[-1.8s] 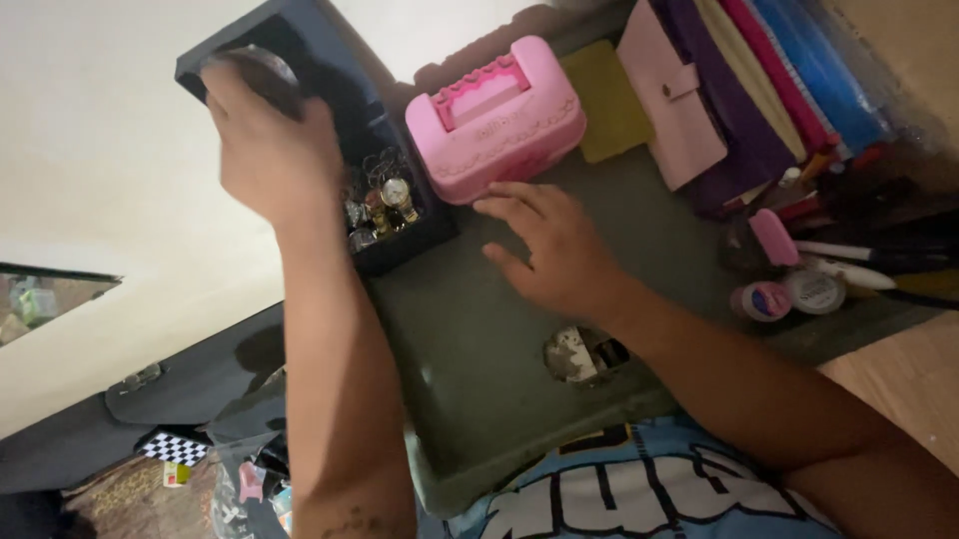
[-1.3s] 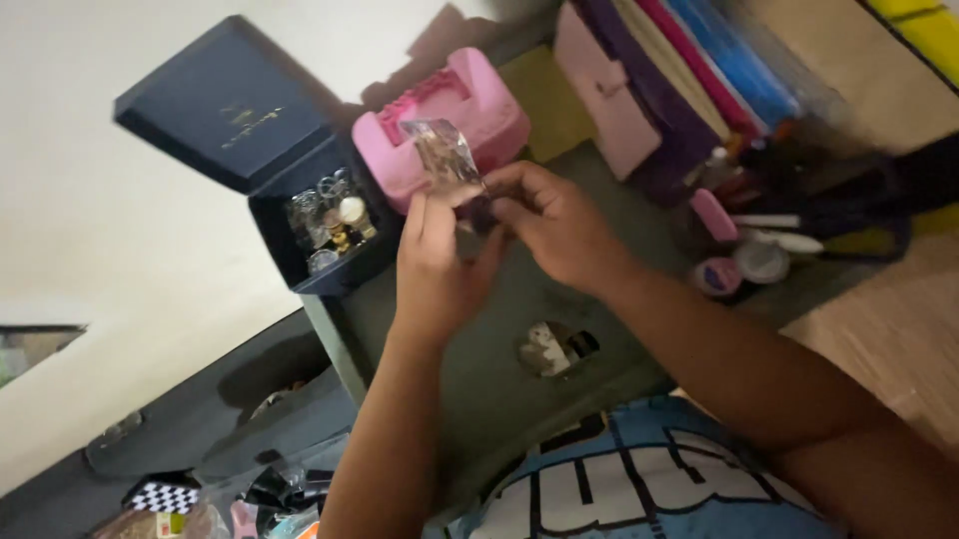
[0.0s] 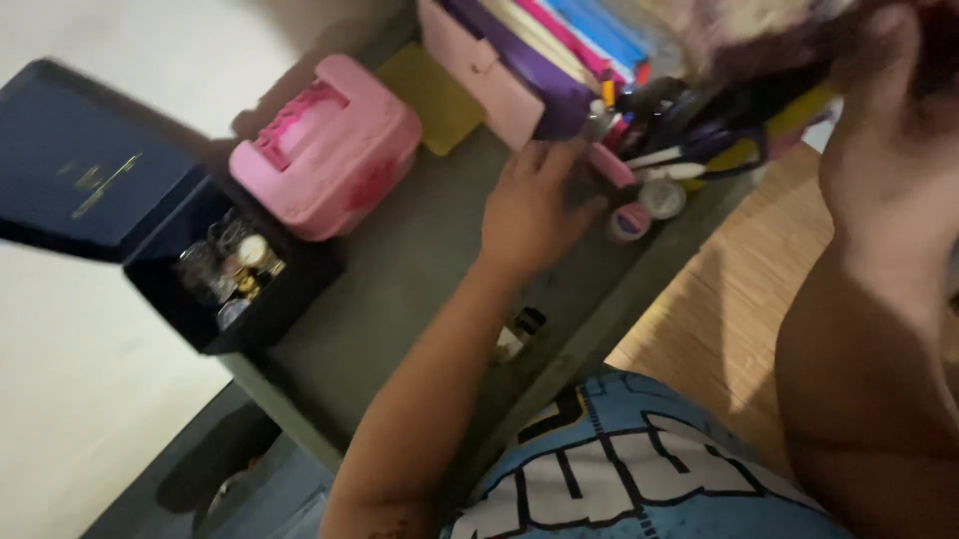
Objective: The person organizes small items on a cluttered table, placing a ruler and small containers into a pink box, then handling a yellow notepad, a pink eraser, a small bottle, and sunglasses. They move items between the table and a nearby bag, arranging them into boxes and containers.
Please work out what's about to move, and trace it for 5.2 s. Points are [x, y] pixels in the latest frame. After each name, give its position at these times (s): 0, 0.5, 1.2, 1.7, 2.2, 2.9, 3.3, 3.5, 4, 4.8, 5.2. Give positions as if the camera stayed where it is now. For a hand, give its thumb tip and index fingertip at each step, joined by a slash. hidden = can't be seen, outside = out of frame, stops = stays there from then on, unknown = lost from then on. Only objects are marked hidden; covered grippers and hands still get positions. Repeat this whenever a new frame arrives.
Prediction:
small photo card: [764, 33] [634, 65] [472, 105] [541, 152] [531, 123] [489, 66] [402, 154] [426, 119] [501, 178] [787, 144] [763, 127]
left hand: [594, 195]/[581, 144] [601, 193]/[601, 166] [443, 131]/[432, 115] [540, 190]/[512, 148] [517, 150]/[510, 84] [445, 102]/[420, 68] [347, 169]/[316, 125] [360, 162]/[336, 137] [473, 170]/[461, 149] [598, 191]/[596, 139] [603, 197]/[598, 157]

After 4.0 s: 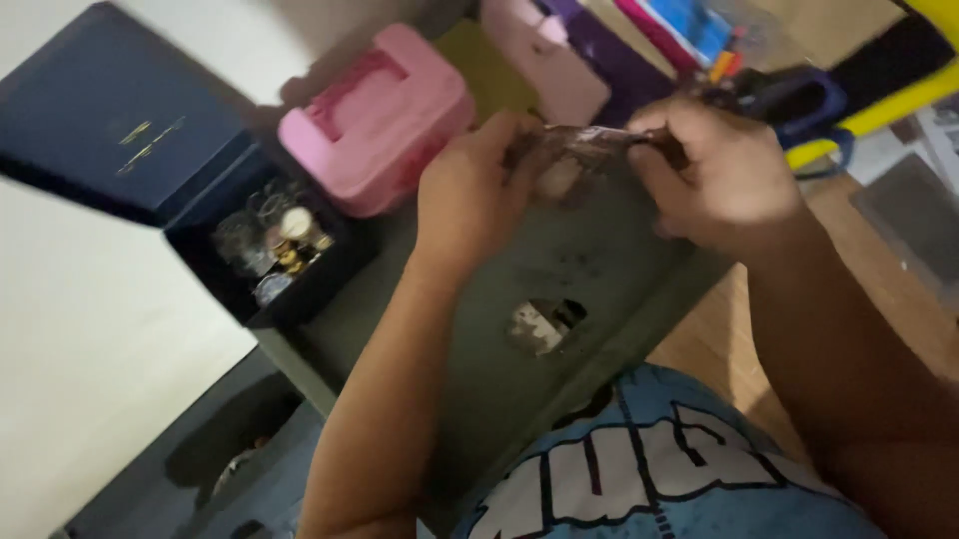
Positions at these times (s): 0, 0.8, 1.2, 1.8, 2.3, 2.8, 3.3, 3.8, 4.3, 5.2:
small photo card: [577, 162] [896, 142] [868, 123] [776, 87] [869, 104] [759, 98] [810, 81] [879, 58] [536, 139] [508, 217]
pen holder with pens and scissors: [734, 93] [734, 93] [710, 133] [680, 153] [643, 165] [664, 159] [674, 151] [703, 143] [720, 128] [720, 128]
left hand: [549, 152]/[537, 128] [671, 183]/[679, 128] [669, 190]/[672, 148] [655, 198]/[656, 163] [598, 219]/[598, 195] [622, 220]/[626, 193] [630, 211]/[634, 180] [662, 197]/[666, 160] [480, 202]/[472, 184] [368, 163]/[344, 108]
right hand: [645, 149]/[642, 126] outside outside [930, 127]/[908, 118] outside [785, 135]/[802, 114] [797, 143]/[820, 114] [932, 112]/[947, 101] [616, 97]/[617, 87] [529, 165]/[518, 157]

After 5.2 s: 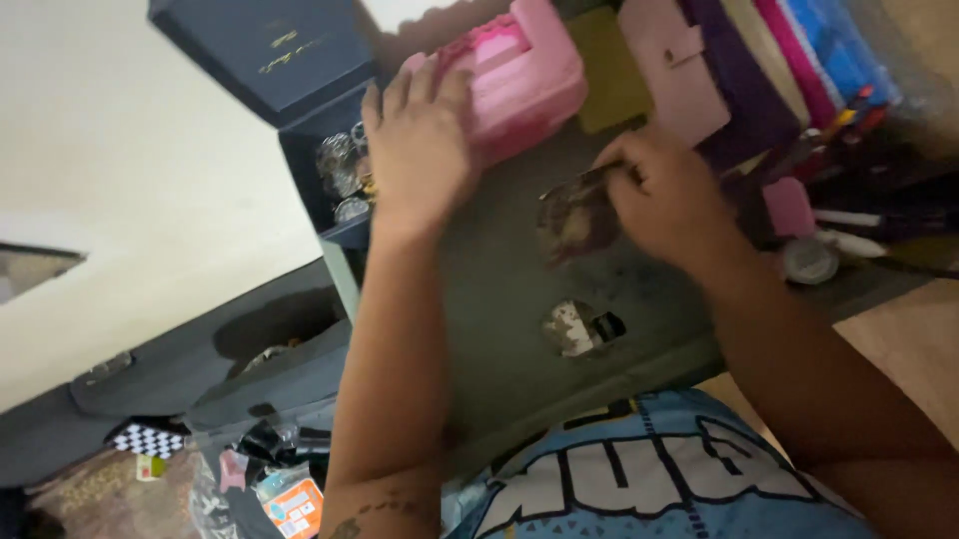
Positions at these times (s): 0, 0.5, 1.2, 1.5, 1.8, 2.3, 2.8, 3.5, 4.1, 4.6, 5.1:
small photo card: [577, 214] [571, 192] hidden hidden hidden hidden hidden hidden hidden hidden hidden
pink plastic box with handle: [502, 82] [500, 74] [508, 81] [506, 79] [476, 112] stops
left hand: [464, 125]/[459, 67] [481, 73]/[473, 39] [502, 88]/[497, 50] [541, 152]/[545, 118] [699, 420]/[719, 361] outside outside outside outside outside outside
right hand: [615, 171]/[606, 160] [612, 149]/[608, 127] [593, 162]/[613, 133] [641, 281]/[649, 242] [718, 412]/[729, 341] outside outside outside outside outside outside

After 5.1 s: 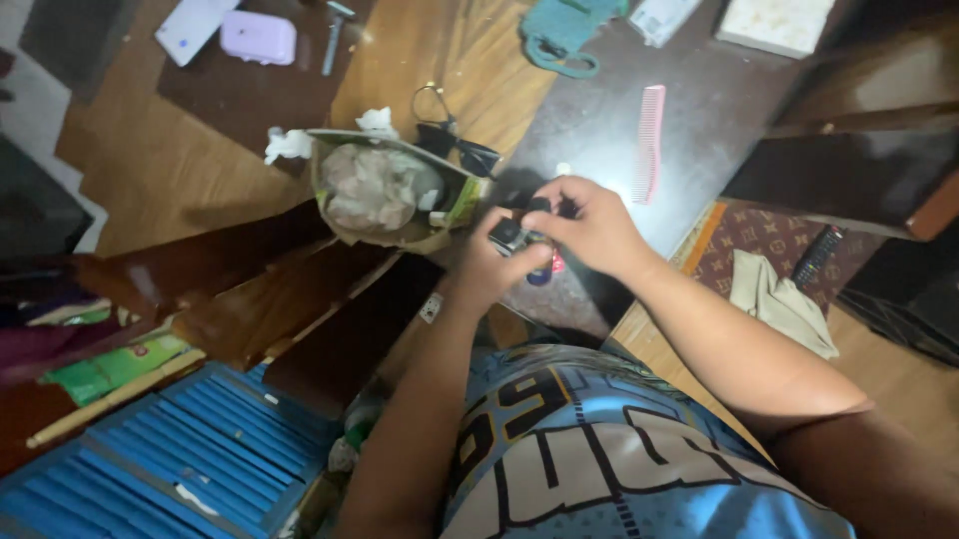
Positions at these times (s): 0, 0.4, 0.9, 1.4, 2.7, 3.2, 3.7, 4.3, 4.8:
pink comb: [649, 144] [648, 123] [527, 186] [525, 165] [382, 490] outside outside outside outside
red toner bottle with white cap: [556, 262] [556, 262] [534, 250] [521, 244] hidden outside outside outside outside
dark cylindrical spray bottle: [539, 240] [505, 263] [490, 261] [481, 262] outside outside outside outside outside
square black perfume bottle: [508, 235] [483, 255] [466, 262] [451, 279] outside outside outside outside outside
left hand: [533, 240]/[520, 226] [523, 249]/[506, 228] [503, 245]/[491, 231] [503, 248]/[479, 227] outside/[290, 533] outside outside outside outside
right hand: [531, 220]/[540, 204] [628, 153]/[659, 130] [548, 202]/[560, 170] [547, 190]/[556, 174] [404, 467]/[390, 454] outside outside outside outside

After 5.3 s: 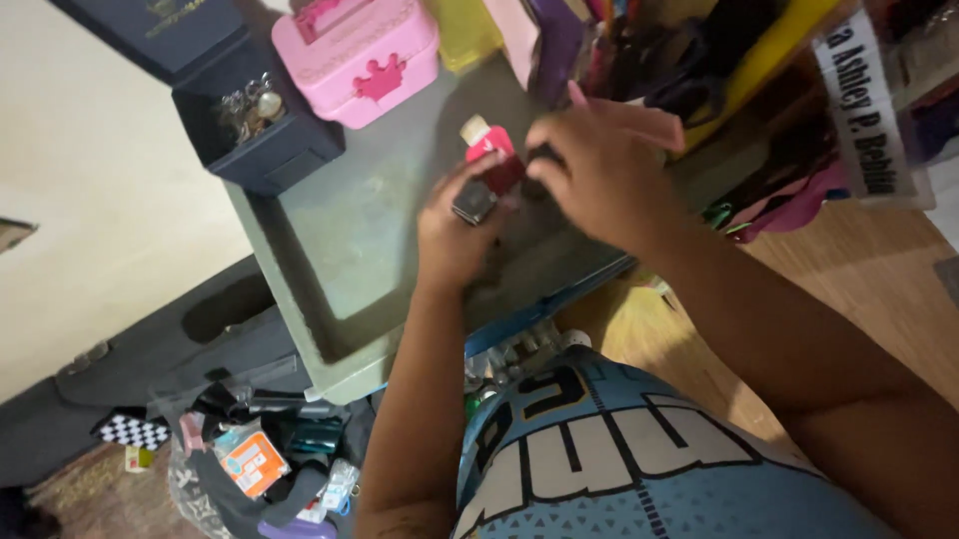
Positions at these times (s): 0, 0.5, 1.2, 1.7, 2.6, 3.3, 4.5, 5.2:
red toner bottle with white cap: [493, 154] [456, 157] [456, 204] [439, 237] [418, 106] [417, 105] [500, 80] [575, 79]
dark cylindrical spray bottle: [544, 162] [546, 96] [557, 97] stops
square black perfume bottle: [475, 201] [442, 189] [407, 230] [359, 222] [371, 183] [371, 116] [367, 94] [492, 47]
left hand: [516, 209]/[497, 157] [476, 186]/[447, 157] [441, 233]/[435, 191] [403, 213]/[376, 188] [405, 182]/[376, 166] [394, 150]/[365, 125] [381, 118]/[331, 78] [511, 61]/[479, 32]
right hand: [527, 178]/[531, 149] [550, 82]/[549, 75] [473, 221]/[468, 197] [457, 244]/[445, 228] [433, 125]/[428, 113] [426, 141]/[420, 106] [463, 101]/[466, 85] [538, 68]/[547, 51]

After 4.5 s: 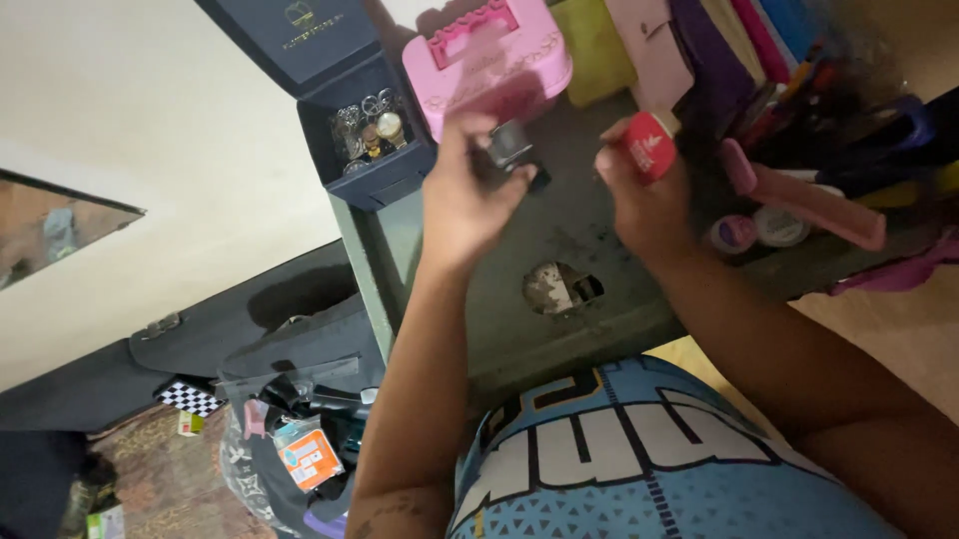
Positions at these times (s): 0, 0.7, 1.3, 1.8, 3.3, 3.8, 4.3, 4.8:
red toner bottle with white cap: [649, 147] [744, 162] [574, 145] [541, 141] hidden hidden hidden hidden
dark cylindrical spray bottle: [679, 150] [679, 150] [679, 150] [679, 150] [679, 150] [625, 164] [533, 141] [543, 148]
square black perfume bottle: [512, 151] [640, 108] [647, 108] [647, 108] [647, 108] [506, 171] [494, 169] [497, 140]
left hand: [520, 174]/[477, 131] [656, 123]/[627, 91] [486, 108]/[462, 48] [452, 27]/outside [605, 122]/[626, 75] [493, 175]/[512, 135] [508, 197]/[496, 153] [494, 163]/[493, 116]
right hand: [603, 162]/[609, 146] [703, 146]/[715, 128] [575, 161]/[571, 127] [550, 154]/[552, 139] [618, 219]/[614, 206] [637, 155]/[625, 122] [516, 143]/[508, 107] [534, 128]/[531, 88]

